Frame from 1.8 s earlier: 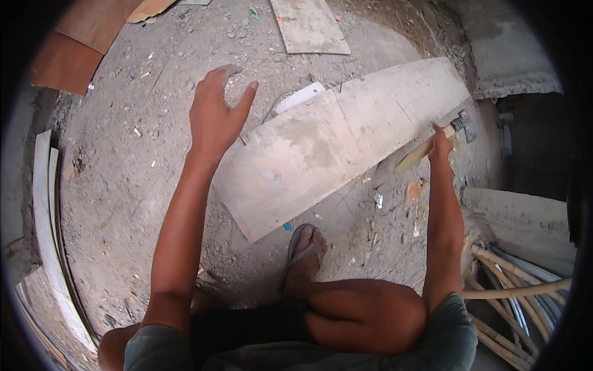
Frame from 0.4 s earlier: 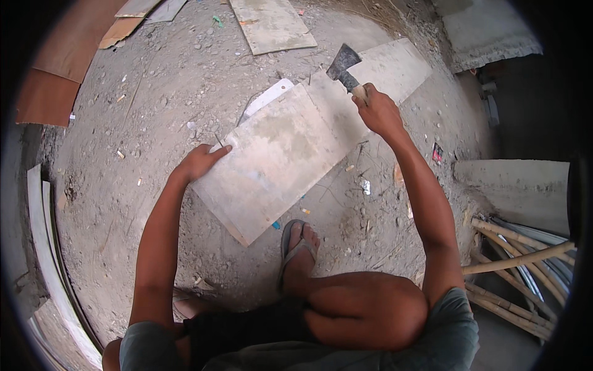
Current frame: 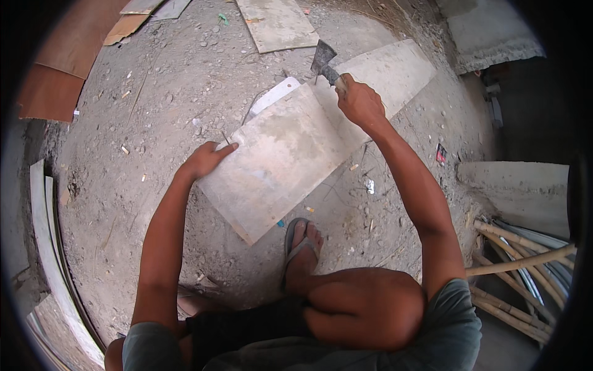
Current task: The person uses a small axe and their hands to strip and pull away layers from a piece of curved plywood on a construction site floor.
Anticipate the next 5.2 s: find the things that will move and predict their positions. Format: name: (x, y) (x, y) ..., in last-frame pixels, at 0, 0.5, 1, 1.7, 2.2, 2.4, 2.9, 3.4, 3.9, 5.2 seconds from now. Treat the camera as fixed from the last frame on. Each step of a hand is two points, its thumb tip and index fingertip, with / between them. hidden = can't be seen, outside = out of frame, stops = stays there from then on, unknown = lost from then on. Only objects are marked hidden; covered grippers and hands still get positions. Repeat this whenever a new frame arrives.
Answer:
long plywood board: (322, 127) (320, 127) (320, 127) (320, 125) (316, 125) (321, 124) (319, 123) (319, 123) (320, 124) (365, 84)
small axe with wooden handle: (340, 84) (340, 82) (353, 83) (340, 90) (349, 85) (337, 98) (335, 80) (337, 93) (370, 118) (412, 131)
left hand: (237, 146)/(223, 155) (236, 148)/(222, 154) (237, 149)/(222, 157) (239, 149)/(224, 157) (233, 151)/(219, 160) (237, 149)/(223, 157) (237, 149)/(225, 158) (239, 150)/(228, 159) (238, 153)/(227, 159) (307, 133)/(294, 103)
right hand: (335, 88)/(343, 77) (338, 89)/(344, 78) (346, 89)/(353, 80) (339, 95)/(345, 86) (341, 90)/(349, 82) (336, 105)/(342, 96) (333, 81)/(340, 69) (333, 99)/(342, 90) (357, 108)/(367, 109) (400, 117)/(404, 118)

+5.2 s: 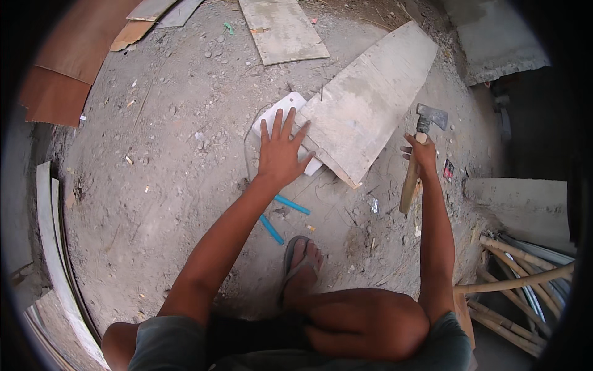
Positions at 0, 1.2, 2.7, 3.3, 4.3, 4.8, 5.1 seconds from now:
long plywood board: (371, 100) (358, 108) (367, 93) (373, 97) (378, 87) (345, 9) (286, 16)
small axe with wooden handle: (419, 148) (344, 72) (335, 96) (340, 113) (364, 250) stops
thin metal nail: (322, 94) (322, 94) (322, 94) (322, 94) (322, 94) (322, 94) (240, 96)
left hand: (310, 151)/(298, 119) (322, 151)/(309, 118) (319, 155)/(307, 119) (322, 156)/(311, 118) (334, 154)/(337, 122) (238, 32)/(235, 35) (168, 73)/(176, 70)
right hand: (408, 134)/(412, 134) (345, 72)/(357, 69) (336, 96)/(347, 90) (334, 115)/(345, 112) (385, 127)/(380, 126) (312, 106)/(318, 97) (246, 109)/(259, 108)

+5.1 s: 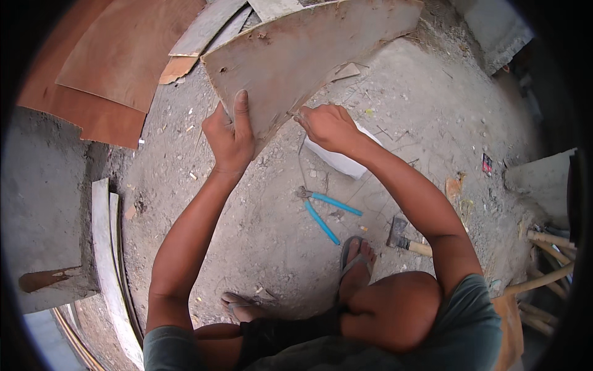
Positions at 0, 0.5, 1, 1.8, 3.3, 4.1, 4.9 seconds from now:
long plywood board: (320, 46) (321, 75) (286, 79) (250, 141) (261, 156) (300, 132) (303, 131)
thin metal nail: (293, 115) (305, 147) (381, 129) hidden hidden hidden hidden
thin metal nail: hidden hidden hidden (258, 174) (282, 189) hidden hidden
left hand: (242, 93)/(244, 93) (249, 131)/(249, 127) (198, 152)/(201, 150) (150, 278)/(146, 274) (240, 153)/(213, 152) (247, 153)/(223, 151) (244, 151)/(220, 154)
right hand: (301, 123)/(311, 123) (308, 160)/(315, 161) (383, 132)/(391, 122) (254, 175)/(260, 183) (292, 196)/(292, 196) (347, 140)/(353, 128) (360, 130)/(363, 129)

